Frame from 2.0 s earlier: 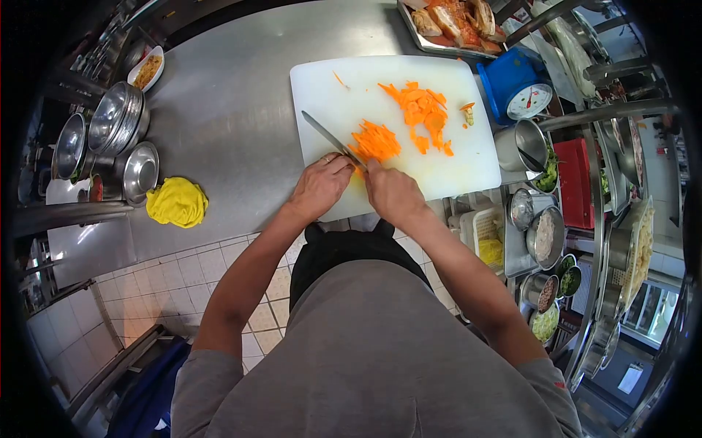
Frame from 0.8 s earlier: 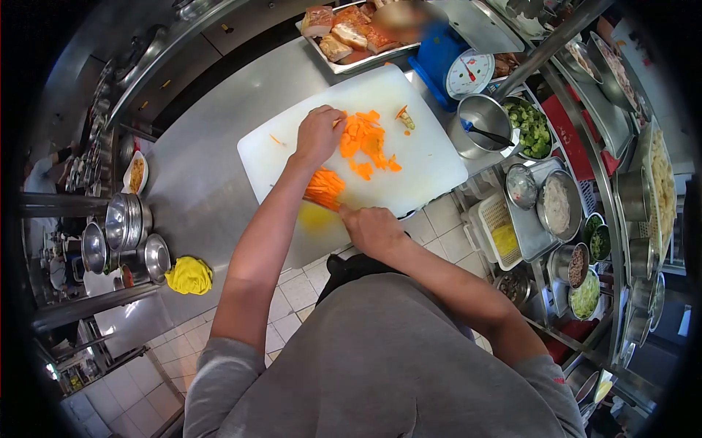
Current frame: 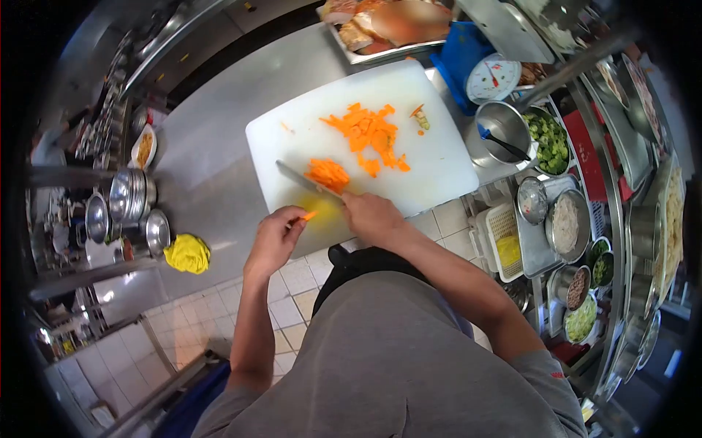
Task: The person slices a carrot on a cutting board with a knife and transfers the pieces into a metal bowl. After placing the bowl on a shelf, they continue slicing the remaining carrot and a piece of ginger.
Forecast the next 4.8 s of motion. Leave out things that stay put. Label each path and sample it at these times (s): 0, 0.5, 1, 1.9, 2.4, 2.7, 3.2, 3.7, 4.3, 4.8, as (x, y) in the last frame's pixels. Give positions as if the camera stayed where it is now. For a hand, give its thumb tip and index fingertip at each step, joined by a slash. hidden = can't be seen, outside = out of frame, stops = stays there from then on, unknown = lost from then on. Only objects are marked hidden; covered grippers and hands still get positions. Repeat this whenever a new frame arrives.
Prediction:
kitchen knife: (313, 184) (306, 189) (298, 190) (320, 203) (315, 204) (312, 206) (314, 187) (303, 194) (302, 197) (293, 191)
thin carrot slice: (308, 216) (304, 201) (304, 200) hidden hidden hidden hidden hidden hidden hidden
thin carrot slice: hidden hidden hidden hidden (349, 107) (339, 98) (278, 168) (314, 206) stops
left hand: (301, 214)/(303, 209) (301, 211)/(299, 205) (304, 210)/(303, 204) (316, 141)/(316, 135) (350, 113)/(347, 108) (342, 104)/(338, 104) (280, 174)/(280, 171) (307, 220)/(309, 210) stops
right hand: (348, 209)/(349, 205) (340, 214)/(347, 208) (327, 217)/(337, 212) (338, 223)/(343, 217) (342, 228)/(341, 221) (338, 226)/(337, 221) (344, 213)/(346, 210) (339, 216)/(345, 209) (341, 219)/(345, 215) (328, 215)/(335, 212)

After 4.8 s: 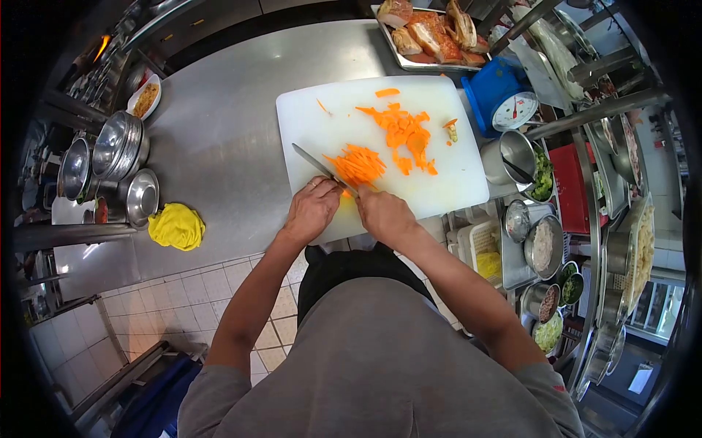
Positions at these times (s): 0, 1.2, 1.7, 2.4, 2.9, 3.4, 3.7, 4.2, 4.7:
kitchen knife: (328, 172) (334, 183) (349, 186) (347, 166) (339, 172) (343, 181) (327, 172) (322, 167) (328, 173)
oblong carrot slice: (387, 93) (387, 93) (391, 93) (338, 196) (341, 189) (342, 190) (342, 191) hidden hidden
left hand: (337, 200)/(341, 191) (306, 181)/(310, 169) (392, 93)/(390, 88) (338, 192)/(337, 189) (336, 197)/(333, 188) (336, 200)/(337, 194) stops
right hand: (364, 203)/(368, 200) (367, 209)/(368, 208) (372, 210)/(373, 207) (378, 198)/(376, 196) (373, 202)/(375, 199) (377, 214)/(383, 209) (360, 204)/(365, 201) (349, 200)/(358, 198) (359, 206)/(361, 203)

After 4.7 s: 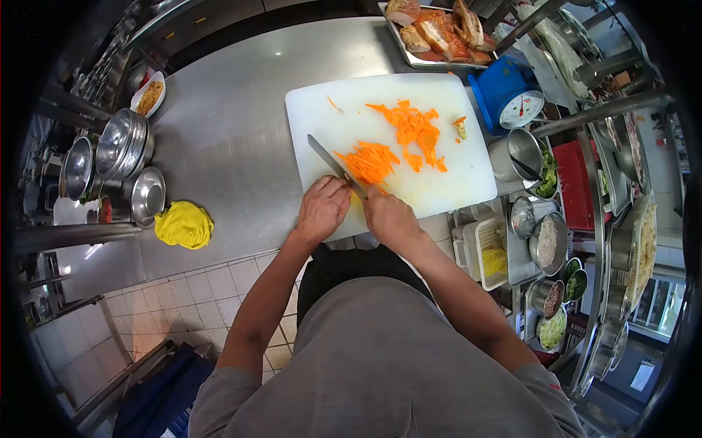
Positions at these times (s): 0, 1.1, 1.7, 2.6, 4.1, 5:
kitchen knife: (340, 170) (368, 174) (360, 164) (346, 179) (375, 186) (369, 176)
thin carrot slice: hidden (391, 100) (357, 196) (345, 188) hidden hidden
long carrot slice: hidden hidden hidden hidden (420, 124) (369, 139)
left hand: (346, 198)/(346, 192) (388, 103)/(388, 98) (356, 200)/(354, 191) (348, 200)/(348, 194) (422, 134)/(417, 125) (367, 136)/(363, 129)
right hand: (371, 203)/(373, 200) (394, 206)/(394, 203) (390, 194)/(391, 191) (375, 210)/(380, 208) (398, 210)/(399, 209) (398, 204)/(396, 203)

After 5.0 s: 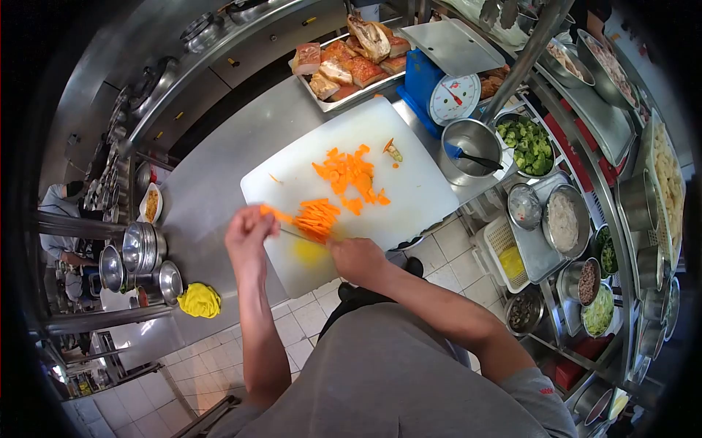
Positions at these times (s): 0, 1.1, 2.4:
kitchen knife: (304, 238) (300, 244) (316, 194)
long carrot slice: (276, 215) (304, 252) (302, 248)
left hand: (272, 214)/(270, 207) (303, 258)/(301, 254) (287, 249)/(287, 239)
right hand: (337, 254)/(339, 252) (332, 266)/(338, 259) (346, 216)/(355, 212)

